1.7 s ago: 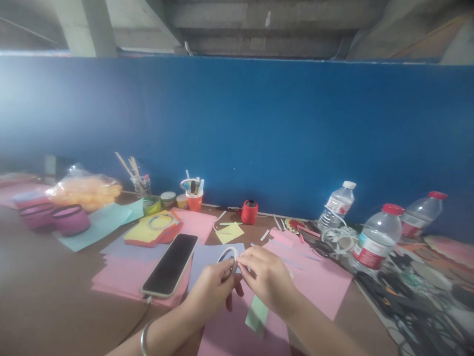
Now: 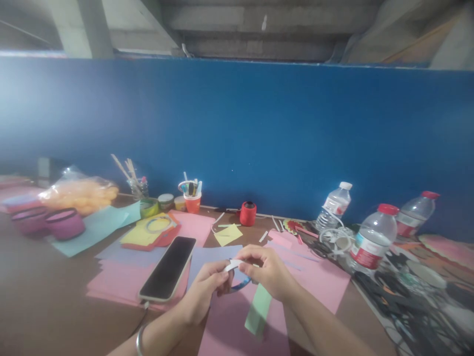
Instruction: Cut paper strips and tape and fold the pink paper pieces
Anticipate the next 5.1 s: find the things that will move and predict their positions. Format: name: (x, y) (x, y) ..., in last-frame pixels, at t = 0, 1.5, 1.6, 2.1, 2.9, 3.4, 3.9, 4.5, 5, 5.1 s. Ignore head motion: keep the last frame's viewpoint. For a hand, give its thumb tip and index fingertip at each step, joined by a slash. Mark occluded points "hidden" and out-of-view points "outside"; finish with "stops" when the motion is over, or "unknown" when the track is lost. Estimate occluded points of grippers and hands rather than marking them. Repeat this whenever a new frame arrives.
white double-sided tape roll: (237, 275) (290, 237) (291, 237) (287, 236) (280, 262) (263, 271) (266, 274) stops
pink paper sheet: (241, 327) (241, 327) (241, 327) (244, 327) (235, 231) (234, 274) (230, 282) stops
folded green paper strip: (259, 310) (223, 254) (221, 260) (214, 258) stops
left hand: (230, 272)/(227, 287) (211, 261)/(220, 256) (207, 268)/(218, 262) (217, 290)/(221, 287) (237, 214)/(240, 215) (247, 231)/(251, 229) (252, 234)/(253, 233) stops
right hand: (239, 265)/(234, 264) (300, 210)/(294, 213) (301, 210)/(296, 213) (293, 211)/(288, 215) (267, 229)/(267, 241) (256, 234)/(256, 251) (258, 235)/(259, 254) stops

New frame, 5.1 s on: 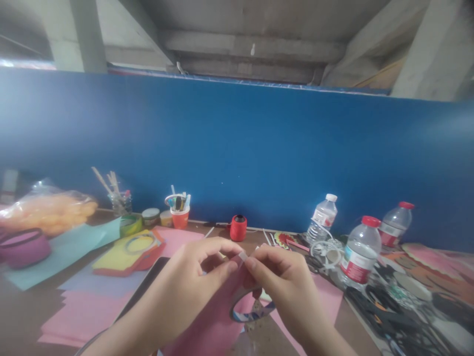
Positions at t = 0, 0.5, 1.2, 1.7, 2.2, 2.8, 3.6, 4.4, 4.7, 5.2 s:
white double-sided tape roll: (253, 305) (253, 303) (249, 303) (251, 298) (251, 297) (254, 299) (258, 308) (258, 298) (258, 297) (258, 293)
pink paper sheet: (213, 318) (214, 317) (217, 309) (224, 301) (224, 298) (229, 305) (235, 282) (226, 298) (226, 301) (225, 311)
left hand: (238, 261)/(240, 259) (237, 261)/(241, 258) (234, 258)/(238, 261) (238, 254)/(243, 258) (240, 264)/(247, 260) (245, 258)/(245, 268) (242, 251)/(245, 269) (236, 250)/(239, 264) (235, 250)/(234, 265) (232, 251)/(227, 268)
right hand: (245, 259)/(247, 281) (245, 259)/(248, 281) (245, 265)/(243, 283) (247, 264)/(238, 279) (249, 266)/(236, 272) (250, 266)/(239, 277) (248, 268)/(239, 281) (255, 267)/(254, 292) (255, 266)/(255, 295) (255, 265)/(249, 281)

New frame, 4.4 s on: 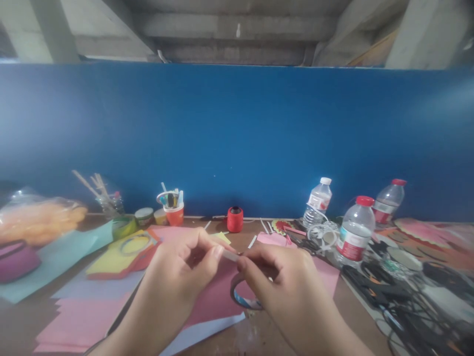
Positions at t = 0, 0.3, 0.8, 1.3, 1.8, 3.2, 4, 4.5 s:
white double-sided tape roll: (249, 292) (249, 291) (249, 287) (250, 273) (261, 256) (269, 256) (268, 248) (267, 246)
pink paper sheet: (215, 297) (214, 299) (213, 311) (206, 297) (204, 292) (211, 302) (211, 301) (215, 302)
left hand: (223, 246)/(227, 259) (222, 245)/(223, 261) (220, 246)/(215, 264) (206, 233)/(199, 252) (200, 233)/(191, 252) (198, 234)/(184, 256) (189, 234)/(191, 246) (193, 230)/(184, 253)
right hand: (245, 260)/(245, 286) (245, 260)/(246, 288) (246, 258)/(240, 275) (260, 260)/(243, 267) (262, 263)/(244, 253) (276, 256)/(223, 246) (260, 254)/(243, 247) (260, 253)/(246, 249)

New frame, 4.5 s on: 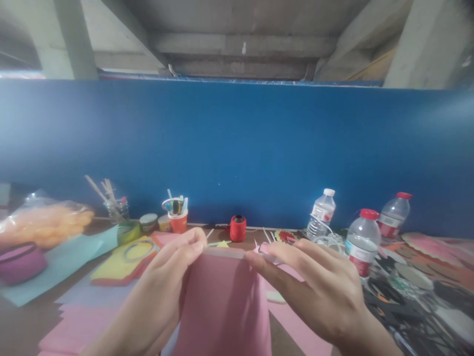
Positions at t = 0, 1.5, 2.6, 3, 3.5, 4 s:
white double-sided tape roll: (274, 256) (274, 263) (276, 265) (250, 282) (247, 298) (259, 319)
pink paper sheet: (224, 310) (225, 320) (221, 330) (220, 351) outside outside
left hand: (204, 238)/(195, 260) (242, 281)/(230, 266) (212, 249)/(235, 262) (220, 302)/(234, 285) (219, 312)/(226, 292) (217, 323)/(213, 327)
right hand: (268, 263)/(254, 258) (272, 283)/(260, 281) (269, 288)/(259, 291) (246, 300)/(237, 299) (249, 302)/(236, 297) (260, 325)/(254, 300)

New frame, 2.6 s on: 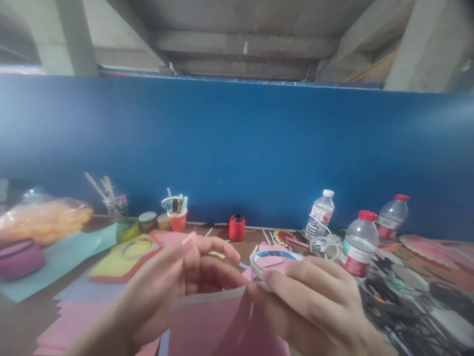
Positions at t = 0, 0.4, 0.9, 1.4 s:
white double-sided tape roll: (276, 264) (250, 281) (246, 297) (257, 318)
pink paper sheet: (221, 327) (219, 348) outside outside
left hand: (212, 247)/(235, 260) (219, 300)/(234, 284) (217, 310)/(225, 291) (215, 321)/(211, 326)
right hand: (268, 287)/(258, 289) (245, 299)/(236, 297) (248, 301)/(235, 296) (258, 324)/(252, 299)

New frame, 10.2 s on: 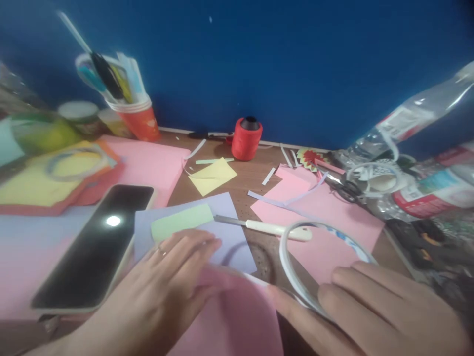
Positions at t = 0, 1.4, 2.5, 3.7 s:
pink paper sheet: (231, 318) hidden hidden (214, 334)

